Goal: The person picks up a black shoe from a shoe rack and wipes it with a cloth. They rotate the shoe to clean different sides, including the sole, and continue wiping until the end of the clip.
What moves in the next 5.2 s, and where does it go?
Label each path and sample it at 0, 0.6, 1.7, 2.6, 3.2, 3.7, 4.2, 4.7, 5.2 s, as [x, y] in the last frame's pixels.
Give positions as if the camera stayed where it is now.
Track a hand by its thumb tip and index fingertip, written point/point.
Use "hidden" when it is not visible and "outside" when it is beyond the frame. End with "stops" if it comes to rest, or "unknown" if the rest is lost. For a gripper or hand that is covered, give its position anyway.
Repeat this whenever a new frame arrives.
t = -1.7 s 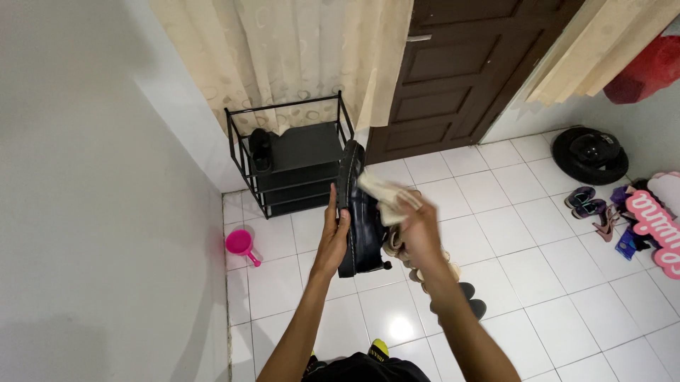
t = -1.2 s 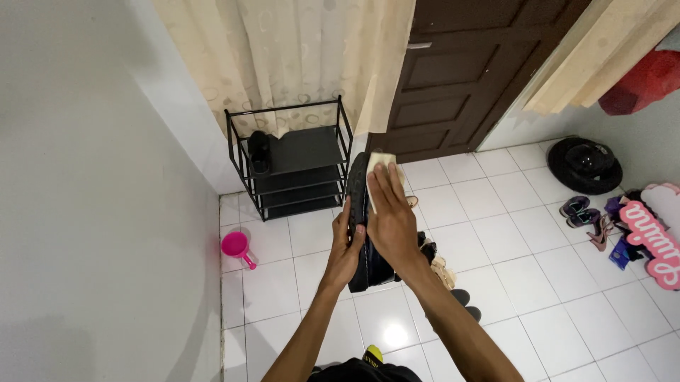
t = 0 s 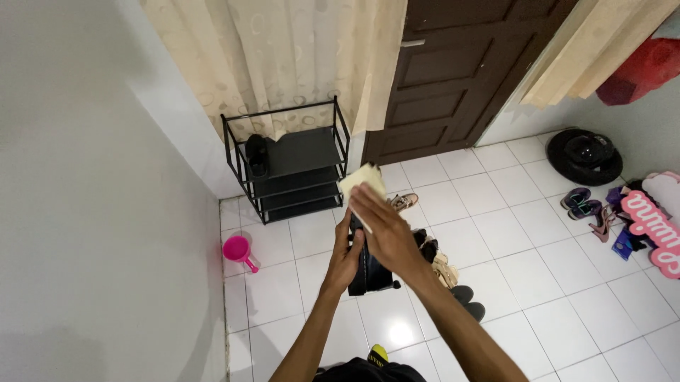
black leather shoe: [367, 233] [370, 228] [344, 207] [326, 202] [328, 204] [331, 205] [375, 229] [368, 233] [368, 233]
cream cleaning cloth: [362, 188] [374, 165] [399, 218] [394, 218] [395, 249] [391, 243] [392, 174] [383, 210] [364, 196]
left hand: [359, 229]/[351, 208] [359, 231]/[352, 207] [330, 201]/[308, 188] [349, 203]/[296, 199] [333, 200]/[302, 207] [338, 201]/[303, 206] [379, 235]/[348, 204] [369, 240]/[343, 206] [376, 242]/[342, 205]
right hand: [367, 220]/[347, 200] [374, 186]/[365, 162] [419, 222]/[413, 205] [399, 231]/[401, 207] [402, 260]/[402, 238] [389, 262]/[385, 244] [399, 195]/[400, 165] [393, 224]/[386, 206] [371, 223]/[356, 207]

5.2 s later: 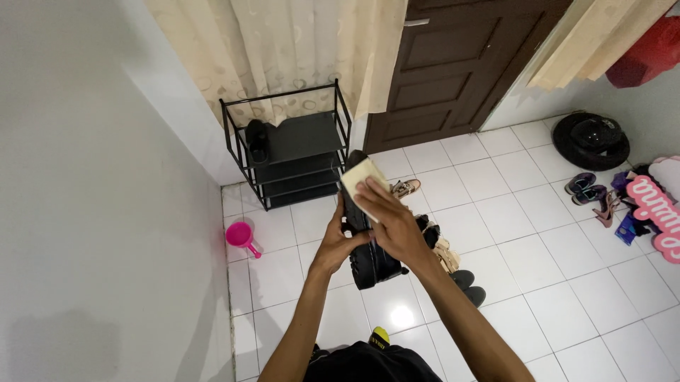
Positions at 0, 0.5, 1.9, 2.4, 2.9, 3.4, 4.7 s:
black leather shoe: [368, 223] [369, 220] [363, 218] [368, 226] [358, 212] [369, 225] [346, 202]
cream cleaning cloth: [363, 185] [408, 157] [383, 196] [369, 160] [365, 233] [377, 158] [359, 214]
left hand: [376, 232]/[341, 194] [372, 231]/[346, 194] [356, 223]/[338, 192] [351, 202]/[345, 194] [335, 201]/[335, 185] [344, 207]/[346, 208] [326, 188]/[318, 180]
right hand: [371, 213]/[355, 197] [405, 174]/[406, 149] [396, 201]/[385, 191] [375, 187]/[364, 162] [383, 245]/[366, 249] [382, 171]/[376, 149] [371, 246]/[349, 222]

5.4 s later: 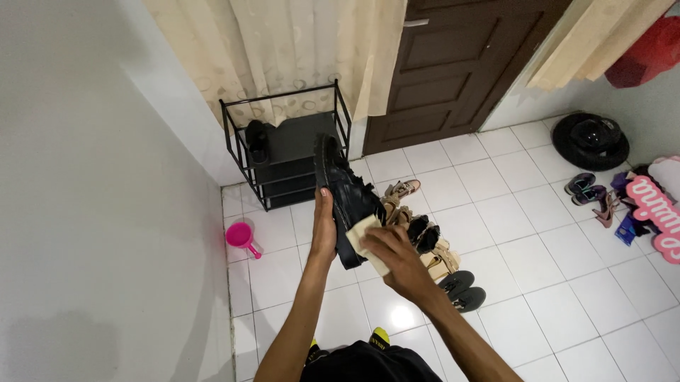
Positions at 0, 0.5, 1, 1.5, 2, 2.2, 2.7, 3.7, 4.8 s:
black leather shoe: [346, 202] [350, 203] [358, 204] [356, 203] [339, 195] [331, 192] [355, 206] stops
cream cleaning cloth: [368, 242] [369, 214] [376, 212] [402, 193] [365, 233] [388, 247] [391, 220] [368, 210] [402, 178]
left hand: [324, 187]/[318, 183] [332, 185]/[327, 178] [342, 185]/[335, 177] [333, 183]/[326, 180] [312, 175]/[308, 173] [291, 181]/[322, 185] [331, 181]/[326, 189] [344, 198]/[330, 186] [346, 198]/[326, 183]
right hand: [375, 253]/[359, 244] [374, 227]/[357, 215] [379, 211]/[365, 194] [412, 199]/[403, 181] [380, 253]/[352, 234] [403, 258]/[382, 236] [389, 229]/[381, 207] [370, 230]/[356, 201] [404, 186]/[401, 162]

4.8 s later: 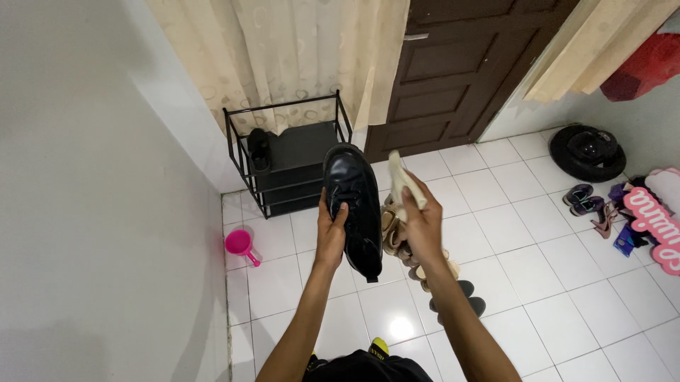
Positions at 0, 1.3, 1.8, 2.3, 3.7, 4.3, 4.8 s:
black leather shoe: [355, 210] [359, 213] [340, 205] [341, 206] [344, 216] [339, 210] [337, 214]
cream cleaning cloth: [403, 186] [371, 229] [365, 220] [383, 207] [370, 228] [394, 236] [396, 255]
left hand: [347, 205]/[327, 190] [338, 201]/[330, 187] [347, 199]/[324, 186] [339, 197]/[328, 192] [361, 211]/[341, 201] [349, 192]/[319, 193] [332, 190]/[313, 196]
right hand: [405, 193]/[402, 171] [381, 243]/[361, 223] [372, 239]/[361, 216] [385, 219]/[378, 192] [373, 240]/[363, 217] [397, 256]/[383, 232] [400, 273]/[381, 254]

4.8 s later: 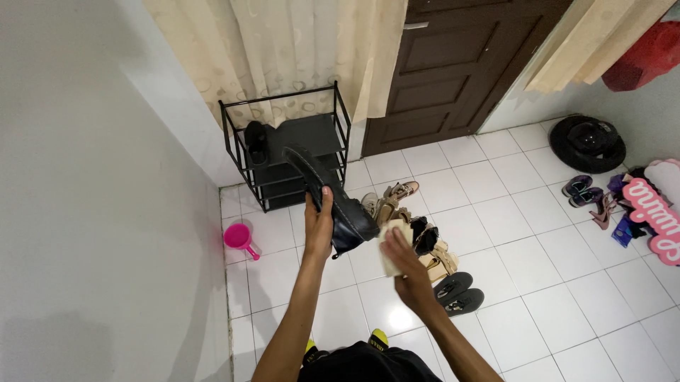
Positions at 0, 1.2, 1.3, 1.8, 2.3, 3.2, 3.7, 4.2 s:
black leather shoe: [335, 203] [350, 201] [352, 204] [359, 206] [374, 225] [367, 223] [364, 226] [363, 232]
cream cleaning cloth: [394, 244] [372, 228] [397, 202] [365, 231] [367, 175] [368, 181] [356, 185] [369, 178]
left hand: [329, 178]/[311, 185] [329, 206]/[329, 186] [332, 207]/[332, 182] [329, 194]/[337, 192] [351, 192]/[355, 194] [343, 201]/[348, 190] [336, 202]/[348, 199] [337, 201]/[346, 200]
right hand: [398, 262]/[379, 243] [379, 241]/[370, 224] [408, 209]/[404, 189] [369, 246]/[353, 225] [367, 201]/[353, 178] [367, 210]/[355, 184] [378, 196]/[356, 175] [365, 192]/[361, 174]

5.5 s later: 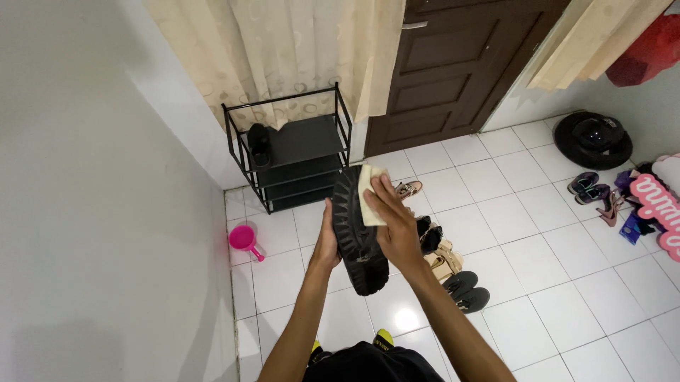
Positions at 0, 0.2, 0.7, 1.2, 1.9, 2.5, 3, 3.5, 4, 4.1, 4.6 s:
black leather shoe: [360, 228] [354, 225] [353, 218] [339, 208] [332, 214] [338, 202] [352, 198] [335, 192] [348, 195] stops
cream cleaning cloth: [372, 194] [376, 219] [391, 198] [399, 219] [387, 216] [367, 244] [378, 201] [370, 253] [362, 220] [364, 229] [366, 225]
left hand: [327, 198]/[341, 198] [318, 197]/[346, 199] [306, 190]/[342, 192] [287, 192]/[324, 188] [359, 254]/[343, 216] [332, 214]/[314, 196] [345, 215]/[335, 186] [320, 199]/[315, 186] [337, 202]/[336, 186] [332, 198]/[325, 183] [334, 202]/[326, 186]
right hand: [382, 210]/[364, 190] [384, 235]/[366, 217] [396, 215]/[392, 188] [404, 237]/[399, 211] [390, 230]/[387, 206] [372, 266]/[357, 249] [380, 216]/[373, 193] [379, 268]/[363, 262] [362, 240]/[353, 215] [365, 251]/[354, 229] [373, 243]/[358, 223]

